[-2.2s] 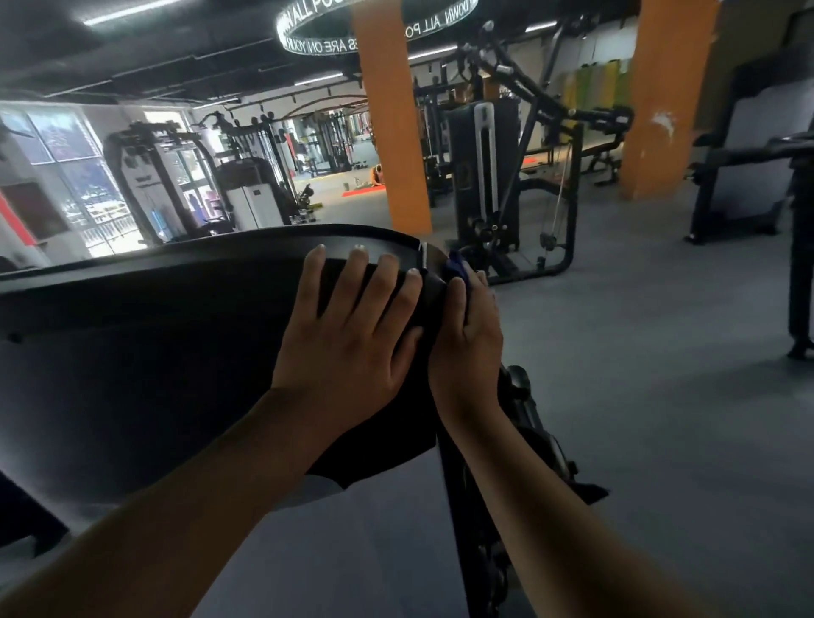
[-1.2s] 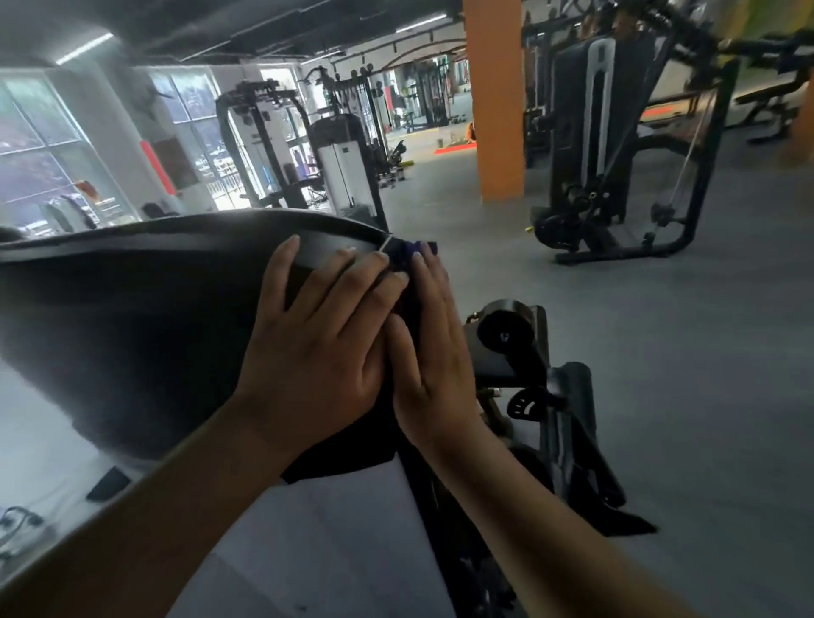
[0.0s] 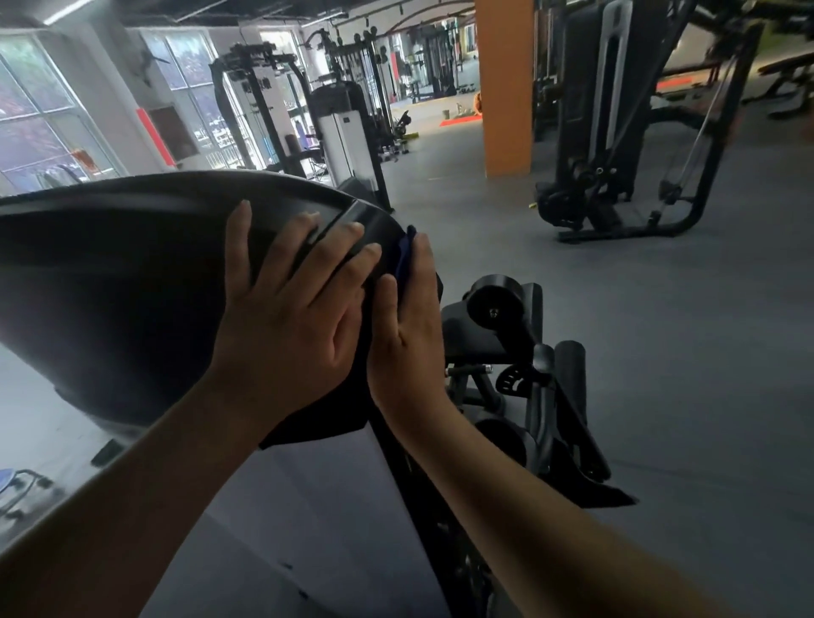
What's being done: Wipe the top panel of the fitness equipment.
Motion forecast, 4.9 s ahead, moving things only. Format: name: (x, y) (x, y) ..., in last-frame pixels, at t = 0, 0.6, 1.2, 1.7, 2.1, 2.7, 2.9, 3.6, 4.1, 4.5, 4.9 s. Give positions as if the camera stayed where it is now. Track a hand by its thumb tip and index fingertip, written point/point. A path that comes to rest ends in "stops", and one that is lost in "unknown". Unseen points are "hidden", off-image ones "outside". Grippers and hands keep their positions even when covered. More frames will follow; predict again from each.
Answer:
blue cleaning cloth: (406, 255) (416, 345) (408, 279) (411, 294) (411, 307) (427, 319) (426, 293) (433, 325) (438, 362) (436, 359) (437, 366)
left hand: (349, 283)/(354, 242) (347, 285)/(355, 245) (348, 287)/(358, 243) (349, 289)/(356, 241) (360, 296)/(371, 254) (378, 303)/(384, 264) (378, 302)/(386, 265) (380, 304)/(385, 269) (395, 326)/(396, 296) stops
right hand: (385, 274)/(420, 236) (410, 360)/(421, 311) (410, 296)/(419, 263) (402, 308)/(417, 274) (399, 325)/(414, 287) (416, 329)/(427, 296) (428, 301)/(432, 276) (431, 338)/(438, 310) (435, 369)/(439, 343) (440, 356)/(434, 341) (441, 374)/(447, 349)

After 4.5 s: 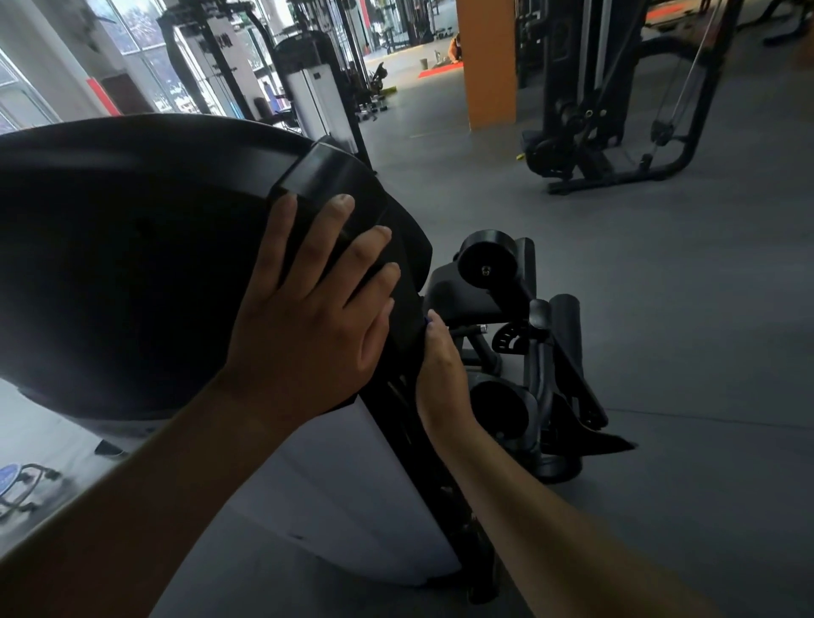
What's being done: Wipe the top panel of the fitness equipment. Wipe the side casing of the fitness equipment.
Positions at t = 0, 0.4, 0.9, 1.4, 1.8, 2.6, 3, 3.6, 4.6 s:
blue cleaning cloth: (427, 324) (429, 331) hidden hidden hidden (278, 241) (196, 191) outside outside
left hand: (379, 289)/(377, 256) (379, 290)/(379, 258) (378, 294)/(378, 259) (375, 300)/(381, 265) (367, 315)/(376, 274) (218, 330)/(150, 262) (136, 271)/(27, 190) outside outside
right hand: (431, 320)/(424, 305) (434, 339)/(438, 312) (399, 391)/(424, 351) (390, 385)/(418, 344) (393, 372)/(411, 331) (287, 261)/(274, 194) (193, 227)/(188, 149) outside outside

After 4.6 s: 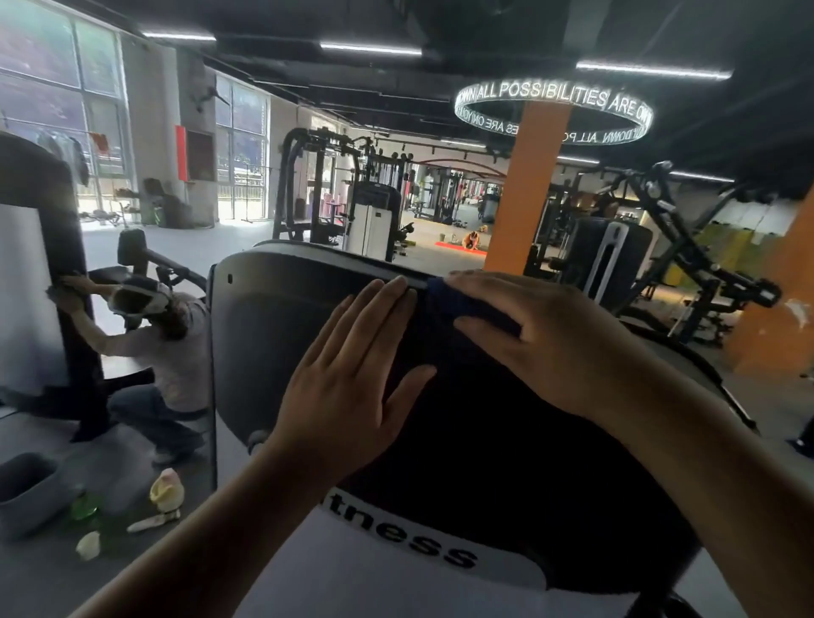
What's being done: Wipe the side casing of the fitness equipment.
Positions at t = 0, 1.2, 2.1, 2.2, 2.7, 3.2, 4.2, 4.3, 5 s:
blue cleaning cloth: (458, 306) (307, 261) (239, 252) (240, 248) (213, 263) (204, 270) (229, 385) (234, 373) (225, 424)
left hand: (419, 357)/(394, 288) (296, 322)/(278, 266) (247, 318)/(240, 283) (235, 320)/(228, 283) (219, 325)/(214, 294) (214, 339)/(207, 303) (202, 408)/(204, 369) (202, 411)/(203, 371) (210, 435)/(209, 399)
right hand: (463, 322)/(449, 273) (298, 269)/(302, 232) (229, 253)/(235, 233) (230, 255)/(234, 234) (198, 262)/(211, 257) (191, 280)/(204, 271) (217, 420)/(202, 378) (218, 409)/(203, 366) (211, 446)/(203, 404)

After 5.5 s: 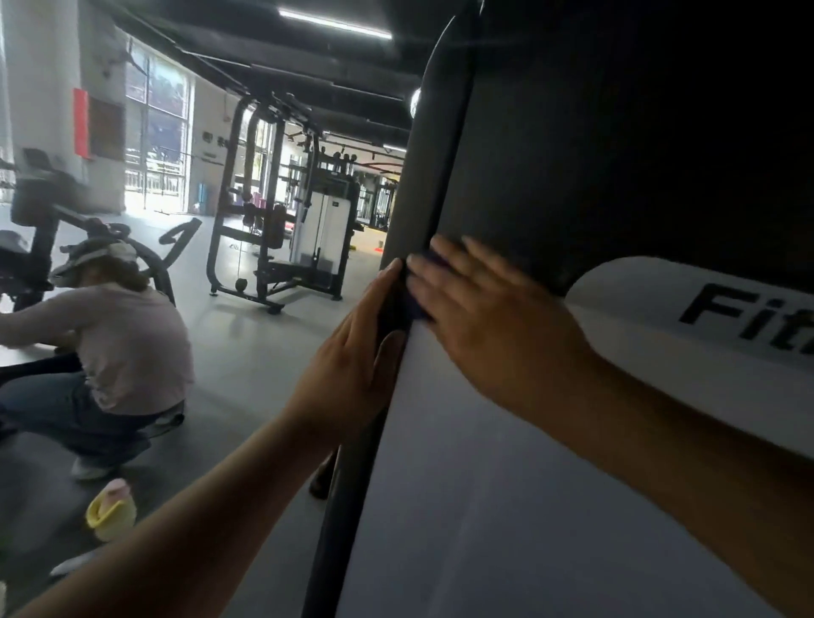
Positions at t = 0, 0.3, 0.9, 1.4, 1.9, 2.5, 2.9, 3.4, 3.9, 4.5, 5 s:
blue cleaning cloth: (426, 283) (420, 317) (391, 317) (411, 322) (525, 312) (625, 355) (616, 411) (751, 411) outside outside outside
left hand: (396, 332)/(387, 269) (393, 384)/(389, 329) (414, 401)/(396, 339) (414, 415)/(404, 357) (457, 407)/(438, 337) (504, 402)/(500, 332) (573, 433)/(567, 347) (626, 470)/(622, 365) (672, 470)/(674, 370) (712, 462)/(723, 386) (753, 469)/(771, 396)
right hand: (431, 315)/(409, 262) (409, 346)/(393, 296) (386, 327)/(373, 281) (393, 361)/(373, 318) (504, 347)/(497, 285) (599, 391)/(605, 320) (593, 449)/(583, 390) (708, 437)/(746, 372) (804, 440)/outside outside outside

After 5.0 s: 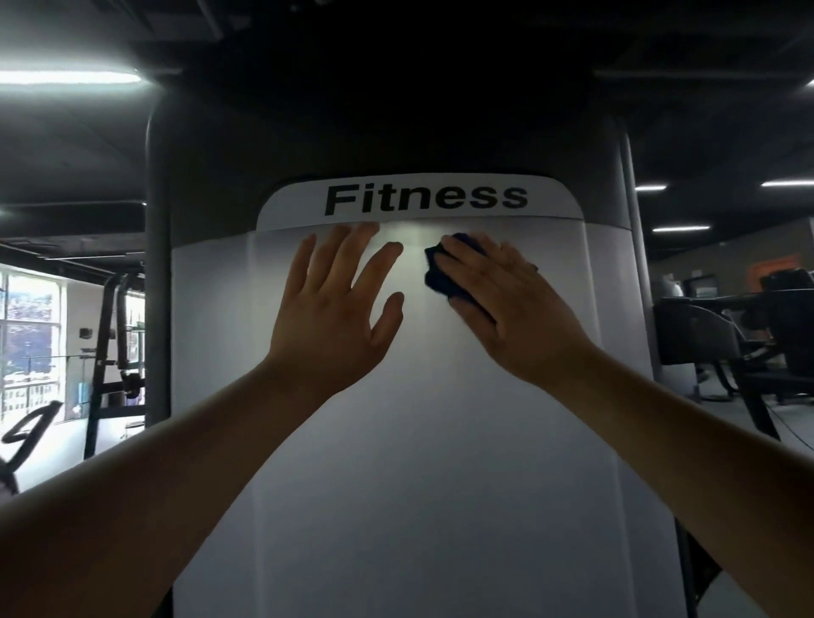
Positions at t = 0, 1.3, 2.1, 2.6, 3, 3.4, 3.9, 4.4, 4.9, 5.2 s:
blue cleaning cloth: (455, 268) (609, 250) (607, 279) (619, 290) (589, 314) (571, 327) (508, 390) (483, 369) (398, 378) (358, 382)
left hand: (398, 288)/(386, 239) (427, 302)/(415, 253) (427, 302)/(412, 251) (427, 302)/(413, 252) (426, 302)/(415, 254) (428, 304)/(417, 256) (424, 303)/(414, 257) (411, 331)/(401, 282) (343, 357)/(333, 300) (293, 378)/(288, 322)
right hand: (461, 294)/(453, 244) (609, 256)/(616, 224) (610, 290)/(618, 257) (614, 297)/(627, 264) (585, 330)/(594, 287) (572, 344)/(582, 298) (501, 421)/(493, 369) (472, 392)/(475, 342) (402, 405)/(385, 358) (365, 409)/(343, 363)

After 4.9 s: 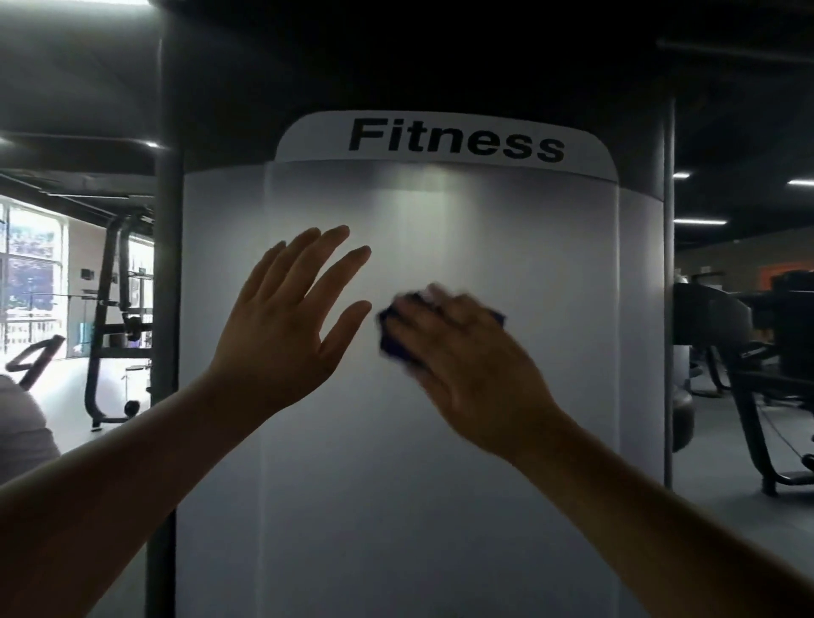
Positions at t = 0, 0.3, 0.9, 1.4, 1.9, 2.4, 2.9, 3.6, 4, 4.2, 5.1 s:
blue cleaning cloth: (413, 327) (373, 327) (305, 374) (283, 330) (222, 372) (218, 314) (182, 356) (215, 325) (201, 363) (193, 325) (171, 320)
left hand: (360, 299)/(354, 240) (307, 317)/(305, 260) (246, 323)/(248, 269) (203, 354)/(203, 300) (181, 377)/(165, 320) (180, 393)/(164, 332) (186, 400)/(149, 326) (237, 345)/(216, 287) (205, 385)/(184, 331) (199, 347)/(177, 299) (173, 341)/(156, 304)
right hand: (415, 355)/(402, 305) (378, 355)/(359, 307) (306, 403)/(275, 360) (269, 364)/(257, 315) (220, 395)/(200, 356) (210, 349)/(193, 302) (164, 380)/(154, 342) (274, 386)/(271, 317) (283, 389)/(277, 322) (283, 388)/(275, 326) (287, 389)/(276, 330)

